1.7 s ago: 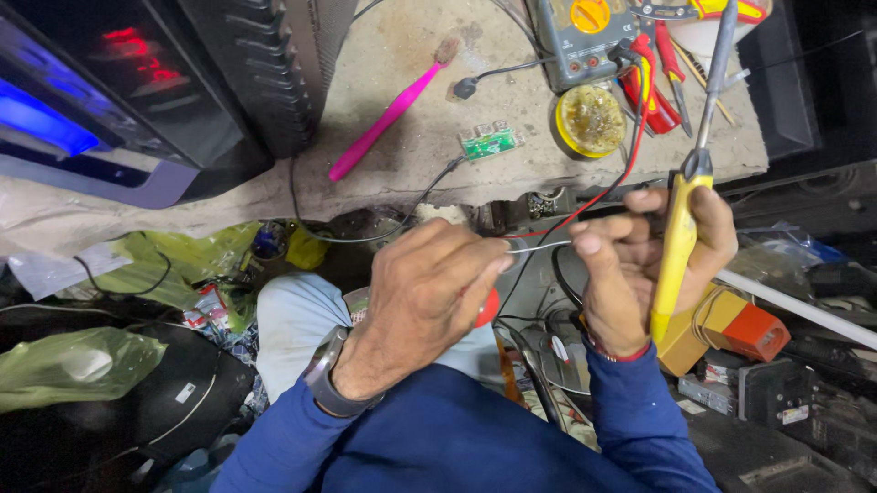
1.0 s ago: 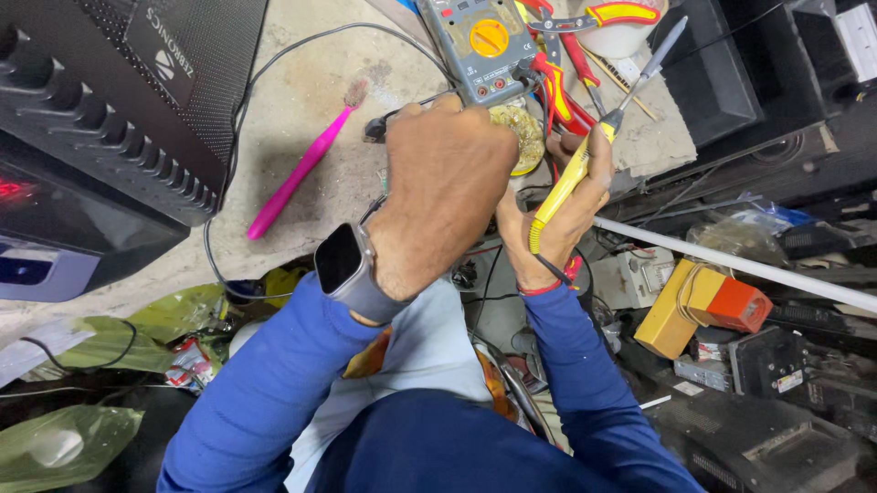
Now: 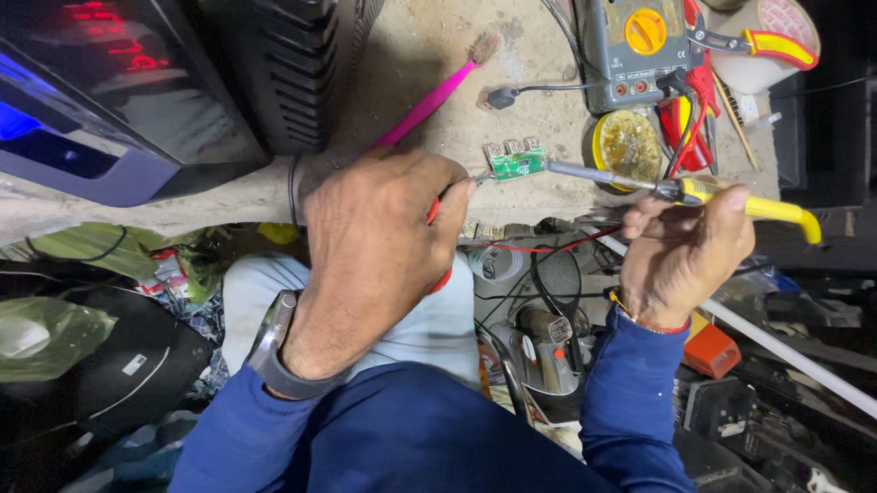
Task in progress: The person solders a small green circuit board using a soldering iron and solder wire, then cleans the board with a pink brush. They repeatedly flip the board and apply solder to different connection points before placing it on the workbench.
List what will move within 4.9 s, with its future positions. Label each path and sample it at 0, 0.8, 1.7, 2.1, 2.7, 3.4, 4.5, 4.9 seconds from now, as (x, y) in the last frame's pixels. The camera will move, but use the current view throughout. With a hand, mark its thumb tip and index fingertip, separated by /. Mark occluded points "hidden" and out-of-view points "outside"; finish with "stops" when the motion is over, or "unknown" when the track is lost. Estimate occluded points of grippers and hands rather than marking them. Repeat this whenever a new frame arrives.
yellow soldering iron: (692, 193) (663, 184) (652, 182) (651, 183) (652, 182) (709, 205) (751, 273) (742, 279)
red spool of solder wire: (436, 246) hidden hidden hidden hidden (437, 217) (334, 294) (352, 329)
left hand: (469, 188)/(457, 189) (467, 178)/(450, 188) (451, 184)/(442, 192) (455, 184)/(444, 190) (453, 175)/(439, 185) (465, 182)/(450, 182) (345, 295)/(333, 305) (395, 288)/(390, 288)
right hand: (753, 202)/(698, 196) (706, 176)/(662, 184) (687, 170)/(652, 183) (687, 170)/(654, 184) (691, 166)/(659, 179) (765, 199)/(716, 205) (789, 280)/(752, 272) (779, 288)/(742, 283)

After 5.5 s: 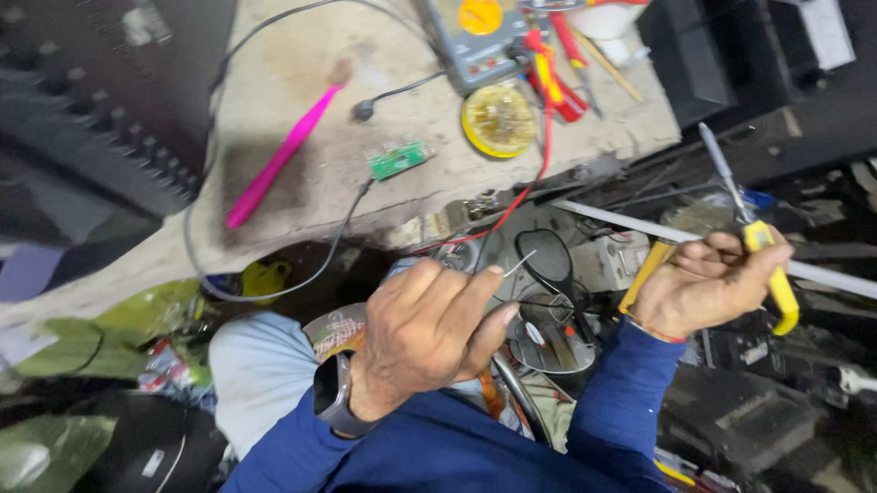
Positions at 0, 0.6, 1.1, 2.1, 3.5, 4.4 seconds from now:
yellow soldering iron: (758, 237) (718, 270) (734, 108) (656, 211) (626, 194) (626, 194)
small green circuit board: (397, 160) (397, 160) (397, 160) (443, 170) (448, 198) (455, 183)
black USB cable: (192, 212) (192, 212) (192, 212) (228, 210) (196, 237) (219, 223)
left hand: (511, 304)/(493, 268) (769, 297)/(733, 161) (418, 176)/(392, 106) (427, 195)/(375, 120) (415, 235)/(353, 134) (407, 205)/(385, 121)
right hand: (797, 260)/(765, 240) (674, 241)/(770, 264) (662, 96)/(765, 99) (677, 212)/(656, 209) (477, 206)/(498, 165) (500, 170)/(498, 185)

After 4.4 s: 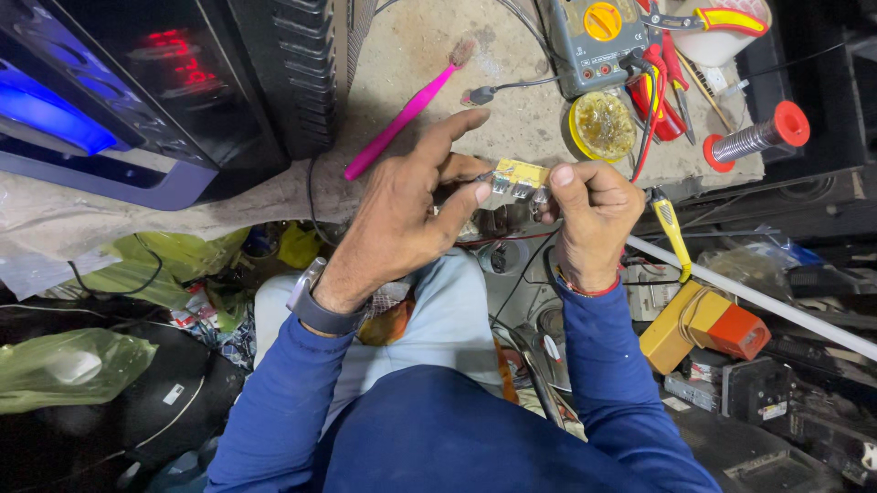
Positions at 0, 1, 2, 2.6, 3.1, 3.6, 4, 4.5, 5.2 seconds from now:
small green circuit board: (521, 178) (530, 133) (536, 134) (549, 136) (542, 132) (548, 129) (553, 126) (555, 124) (556, 132)
black USB cable: (310, 185) (338, 163) (366, 150) (378, 146) (386, 140) (394, 133) (408, 127) (416, 122) (410, 128)
left hand: (483, 192)/(478, 108) (483, 166)/(468, 79) (502, 161)/(506, 147) (505, 157)/(498, 143) (493, 147)/(489, 135) (489, 142)/(482, 136) (488, 140)/(481, 134) (492, 140)/(482, 139) (492, 146)/(480, 143)
right hand: (563, 172)/(554, 186) (502, 166)/(512, 155) (523, 154)/(527, 154) (535, 152)/(549, 130) (526, 137)/(532, 127) (524, 133)/(529, 126) (522, 133)/(527, 126) (519, 133)/(525, 127) (520, 145)/(529, 135)

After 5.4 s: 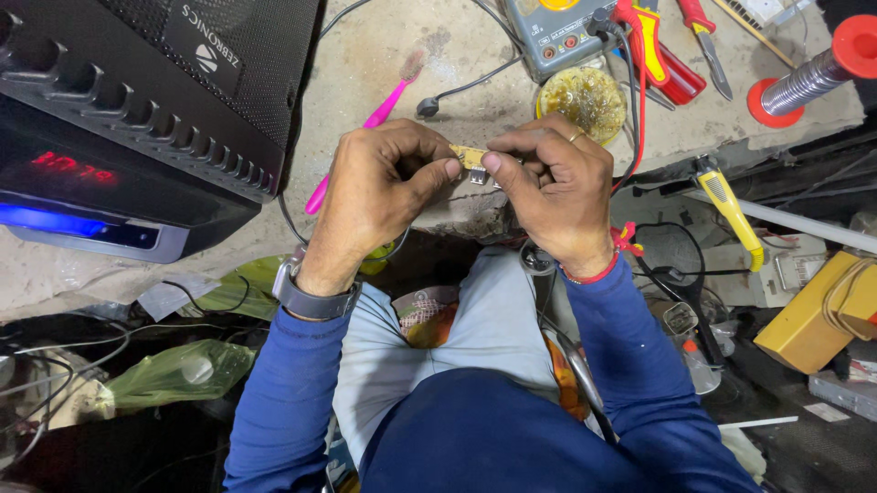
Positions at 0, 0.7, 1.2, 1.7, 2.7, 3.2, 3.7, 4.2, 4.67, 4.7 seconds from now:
yellow soldering iron: (717, 189) (717, 189) (717, 189) (717, 189) (717, 189) (717, 189) (717, 189) (717, 189) (843, 217) outside
small green circuit board: (471, 157) (469, 156) (469, 155) (470, 154) (467, 156) (479, 158) (502, 162) (500, 189) stops
black USB cable: (281, 199) (281, 203) (282, 202) (283, 201) (279, 203) (271, 199) (276, 219) (279, 208) (288, 206) (287, 208)
left hand: (454, 165)/(445, 164) (452, 165)/(439, 159) (452, 161)/(438, 157) (454, 161)/(441, 153) (454, 167)/(448, 124) (455, 168)/(445, 148) (448, 201)/(457, 172) (468, 214)/(474, 212) (474, 218)/(482, 217) (474, 218)/(482, 219)
right hand: (490, 156)/(496, 144) (490, 149)/(499, 141) (490, 148)/(499, 140) (490, 148)/(499, 138) (490, 159)/(498, 147) (488, 169)/(503, 149) (504, 180)/(528, 135) (750, 229)/(697, 216) outside/(863, 214) outside

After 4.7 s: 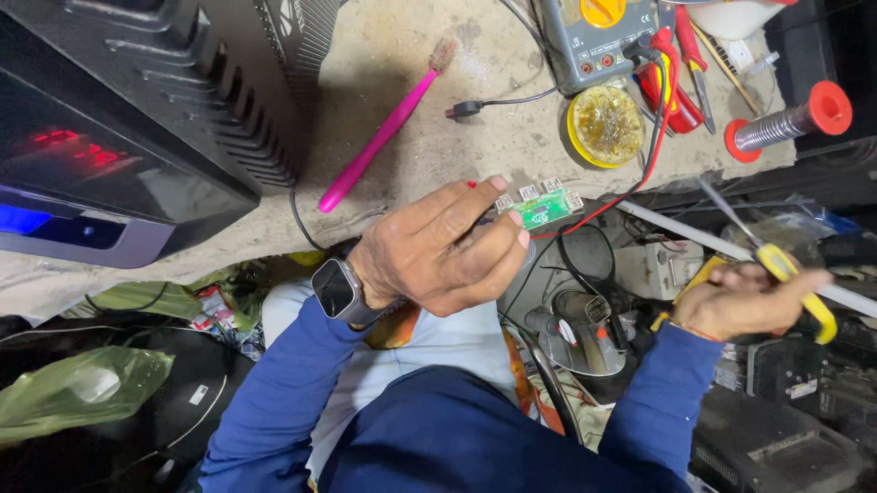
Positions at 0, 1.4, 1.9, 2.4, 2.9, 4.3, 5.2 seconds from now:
yellow soldering iron: (777, 262) (798, 130) (686, 134) (680, 135) (678, 133) (694, 161) (795, 226)
black USB cable: (292, 203) (297, 192) (300, 208) (297, 207) (297, 208) (300, 207) (312, 210)
left hand: (499, 231)/(520, 235) (501, 213)/(523, 224) (505, 220)/(520, 232) (497, 217)/(517, 229) (498, 220)/(518, 232) (497, 222)/(513, 232) (506, 227)/(521, 227)
right hand: (817, 275)/(773, 258) (865, 97)/(803, 145) (744, 86)/(707, 128) (725, 87)/(699, 132) (721, 84)/(698, 132) (733, 114)/(716, 170) (850, 234)/(784, 221)

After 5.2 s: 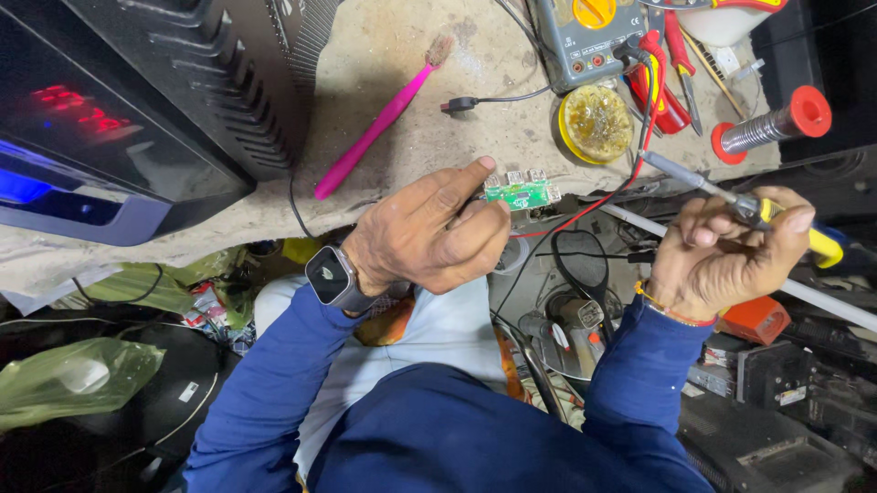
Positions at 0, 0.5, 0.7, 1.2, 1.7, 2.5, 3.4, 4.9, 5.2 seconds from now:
yellow soldering iron: (767, 214) (726, 267) (703, 222) (678, 218) stops
small green circuit board: (519, 193) (501, 148) (497, 141) (507, 149) (510, 157) (510, 162) (508, 161) (539, 186) (546, 198)
black USB cable: (292, 196) (275, 120) (270, 153) (273, 194) (269, 198) (267, 194) (267, 190) (243, 225) (246, 231)
left hand: (488, 215)/(503, 214) (456, 165)/(463, 148) (461, 155)/(460, 126) (472, 173)/(476, 132) (465, 173)/(477, 139) (467, 166)/(472, 126) (470, 167)/(475, 132) (471, 209)/(483, 188) (480, 225)/(485, 200)
right hand: (820, 223)/(759, 211) (755, 265)/(736, 270) (719, 215)/(699, 221) (620, 232)/(625, 238) (525, 188)/(568, 134) (524, 174)/(549, 151) (523, 169)/(537, 147) (588, 181)/(594, 153) (592, 195)/(604, 167)

